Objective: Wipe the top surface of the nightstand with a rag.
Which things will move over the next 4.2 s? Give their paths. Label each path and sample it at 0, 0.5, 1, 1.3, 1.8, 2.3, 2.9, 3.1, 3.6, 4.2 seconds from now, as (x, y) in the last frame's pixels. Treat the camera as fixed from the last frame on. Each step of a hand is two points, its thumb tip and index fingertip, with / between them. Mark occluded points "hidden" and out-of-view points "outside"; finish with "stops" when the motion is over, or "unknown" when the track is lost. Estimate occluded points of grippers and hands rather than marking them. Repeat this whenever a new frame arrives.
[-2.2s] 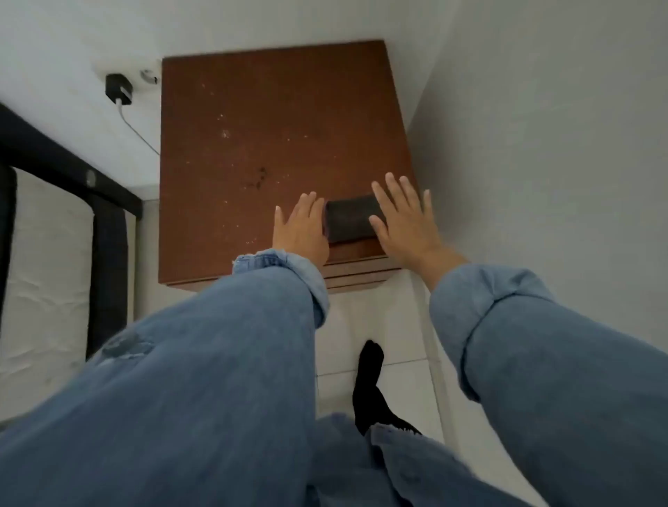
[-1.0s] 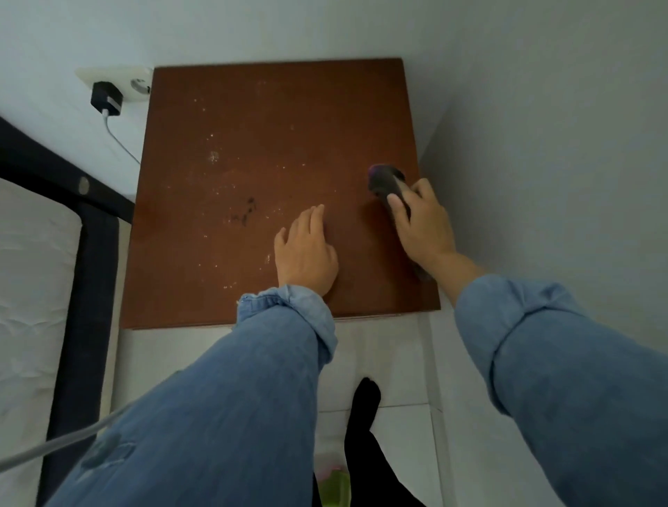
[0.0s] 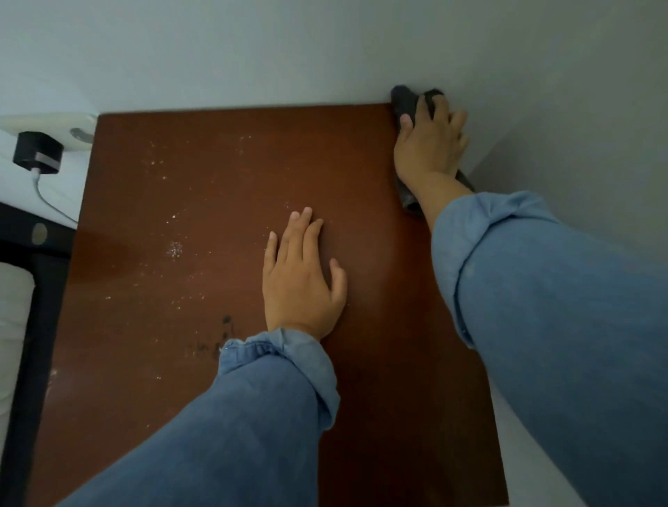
dark gray and purple rag: (420, 141) (399, 256) (409, 345) (382, 166) (351, 177) (369, 300) (366, 293) (365, 304) (344, 371) (311, 136)
left hand: (332, 258)/(317, 221) (324, 258)/(315, 218) (317, 260)/(315, 218) (319, 266)/(318, 223) (316, 266)/(311, 217) (315, 262)/(309, 215) (266, 280)/(260, 235) (264, 278)/(259, 234) (260, 288)/(258, 239) (255, 284)/(258, 233)
right hand: (408, 117)/(427, 98) (375, 238)/(370, 209) (410, 305)/(404, 289) (385, 135)/(384, 128) (330, 156)/(329, 143) (349, 275)/(343, 260) (347, 267)/(344, 251) (345, 280)/(343, 261) (331, 324)/(328, 306) (299, 111)/(297, 96)

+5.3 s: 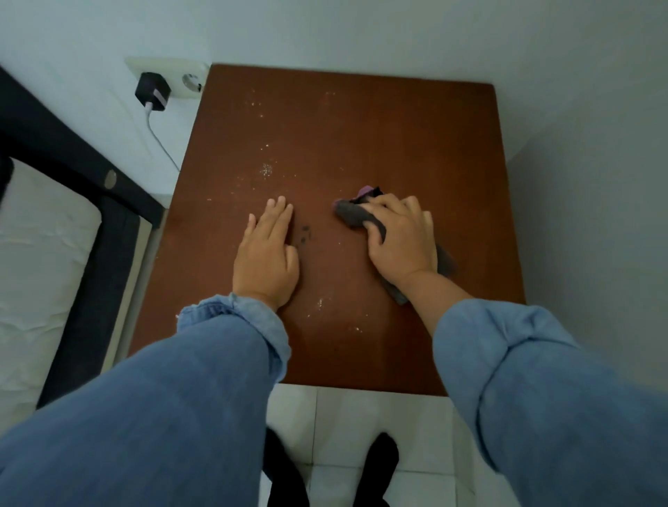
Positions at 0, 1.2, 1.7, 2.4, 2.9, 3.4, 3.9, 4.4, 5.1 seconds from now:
dark gray and purple rag: (384, 238) (345, 105) (337, 211) (308, 120) (308, 103) (285, 232) (293, 282) (275, 101) (265, 153)
left hand: (285, 240)/(288, 200) (282, 238)/(289, 202) (283, 237)/(287, 203) (191, 260)/(182, 220) (201, 260)/(193, 219) (193, 262)/(189, 220) (204, 264)/(177, 226) (213, 260)/(186, 220) (207, 259)/(186, 219)
right hand: (371, 219)/(361, 208) (338, 80)/(334, 71) (318, 194)/(309, 178) (296, 87)/(289, 80) (298, 77)/(302, 73) (256, 221)/(241, 196) (265, 275)/(243, 260) (265, 68)/(258, 51) (248, 133)/(231, 125)

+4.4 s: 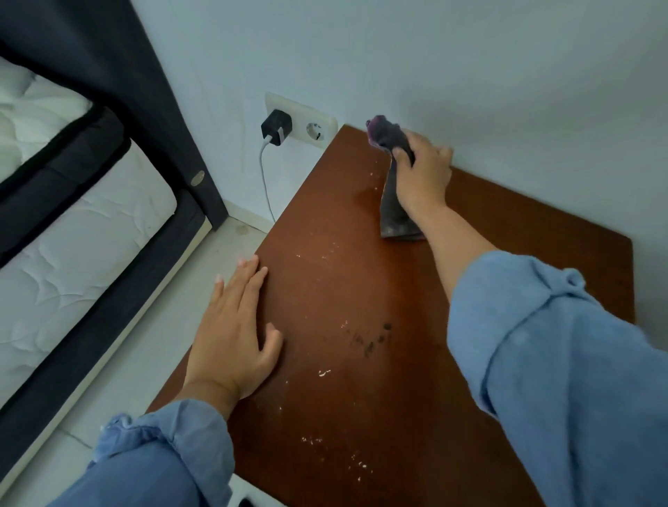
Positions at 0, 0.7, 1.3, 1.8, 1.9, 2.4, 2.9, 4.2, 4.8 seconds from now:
dark gray and purple rag: (395, 178) (365, 222) (333, 394) (373, 186) (371, 171) (355, 173) (331, 238) (275, 333) (273, 330)
left hand: (278, 320)/(266, 264) (272, 316)/(266, 262) (266, 317)/(264, 265) (293, 237)/(299, 197) (298, 239)/(301, 197) (293, 240)/(292, 192) (279, 248)/(280, 196) (202, 359)/(187, 302) (208, 438)/(154, 384)
right hand: (399, 147)/(398, 130) (357, 199)/(342, 184) (313, 362)/(296, 338) (383, 150)/(383, 135) (381, 140)/(385, 127) (343, 149)/(335, 138) (313, 210)/(299, 200) (250, 315)/(239, 281) (251, 328)/(242, 293)

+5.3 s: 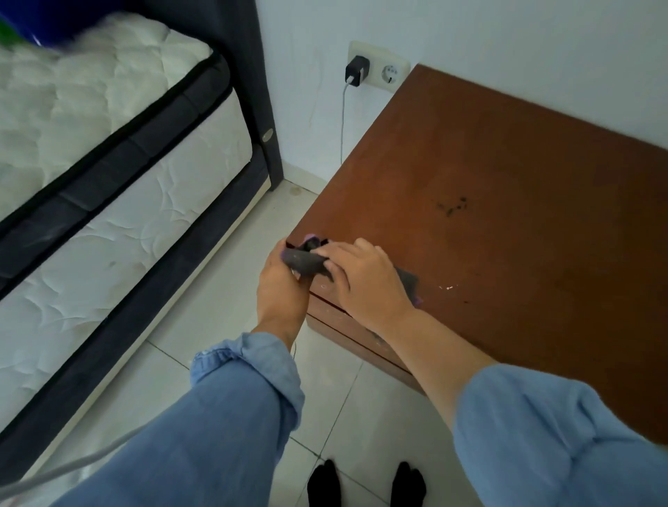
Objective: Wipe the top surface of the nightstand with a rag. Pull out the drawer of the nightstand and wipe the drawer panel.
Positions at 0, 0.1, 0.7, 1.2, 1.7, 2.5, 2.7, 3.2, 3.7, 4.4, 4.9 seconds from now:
dark gray and purple rag: (342, 276) (350, 265) (458, 221) (474, 314) (528, 242) (620, 347) (636, 290) (603, 357) outside (651, 377) outside
left hand: (314, 263)/(296, 240) (324, 262)/(297, 232) (391, 291)/(374, 210) (419, 306)/(425, 220) (459, 334)/(486, 237) (538, 367)/(572, 274) (545, 377)/(584, 285) (539, 378)/(576, 277) (605, 421)/(638, 315) (577, 398)/(611, 330) (562, 396)/(600, 337)
right hand: (330, 259)/(318, 253) (357, 233)/(341, 227) (456, 200)/(439, 187) (471, 285)/(454, 272) (536, 225)/(517, 206) (636, 323)/(611, 303) (656, 271)/(628, 249) (614, 357)/(573, 322) outside outside/(641, 345) outside

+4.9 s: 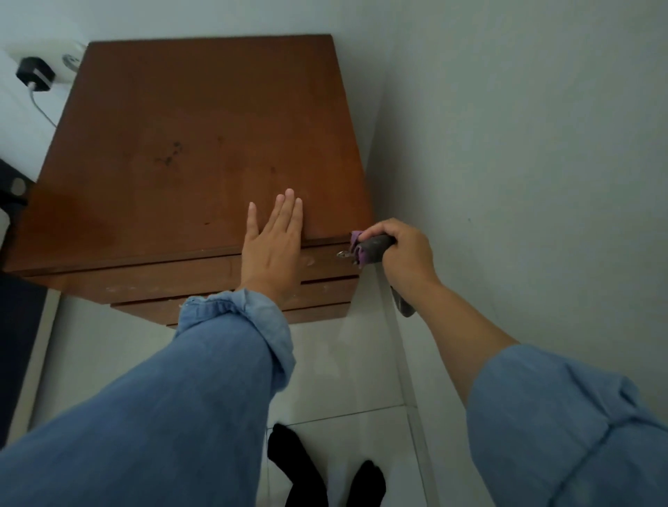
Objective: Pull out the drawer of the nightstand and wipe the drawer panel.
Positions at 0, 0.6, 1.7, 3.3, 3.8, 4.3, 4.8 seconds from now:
dark gray and purple rag: (381, 256) (373, 263) (352, 293) (132, 314) (38, 326) (201, 334) (197, 304)
wooden drawer with a lock: (200, 276) (200, 276) (188, 311) (180, 322) (183, 320) (198, 316) (209, 295)
left hand: (308, 247)/(294, 190) (111, 289)/(37, 270) (64, 294)/(21, 304) outside/(12, 320) outside/(2, 321) (86, 367)/(86, 324) (120, 333)/(107, 286)
right hand: (379, 254)/(359, 242) (374, 264)/(381, 225) (350, 286)/(363, 259) (117, 307)/(113, 296) (46, 347)/(14, 315) (207, 332)/(201, 309) (201, 290)/(200, 272)

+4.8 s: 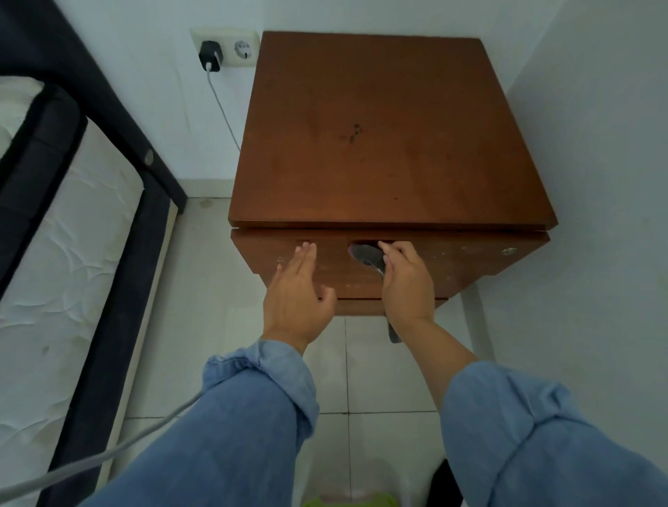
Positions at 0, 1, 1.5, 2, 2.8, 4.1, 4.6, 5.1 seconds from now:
dark gray and purple rag: (380, 270) (391, 205) (398, 212) (395, 216) (346, 231) (306, 263) (342, 251) (423, 249)
wooden drawer with a lock: (388, 262) (380, 246) stops
left hand: (323, 284)/(310, 242) (349, 243)/(340, 203) (354, 229)/(344, 203) (352, 256)/(348, 215) (272, 278)/(244, 252) (254, 285)/(250, 256) (304, 267)/(290, 232) (378, 271)/(387, 230)
right hand: (390, 256)/(382, 241) (395, 217)/(392, 204) (394, 213)/(392, 202) (387, 226)/(394, 201) (335, 234)/(315, 223) (301, 266)/(275, 260) (322, 251)/(300, 246) (417, 244)/(430, 232)

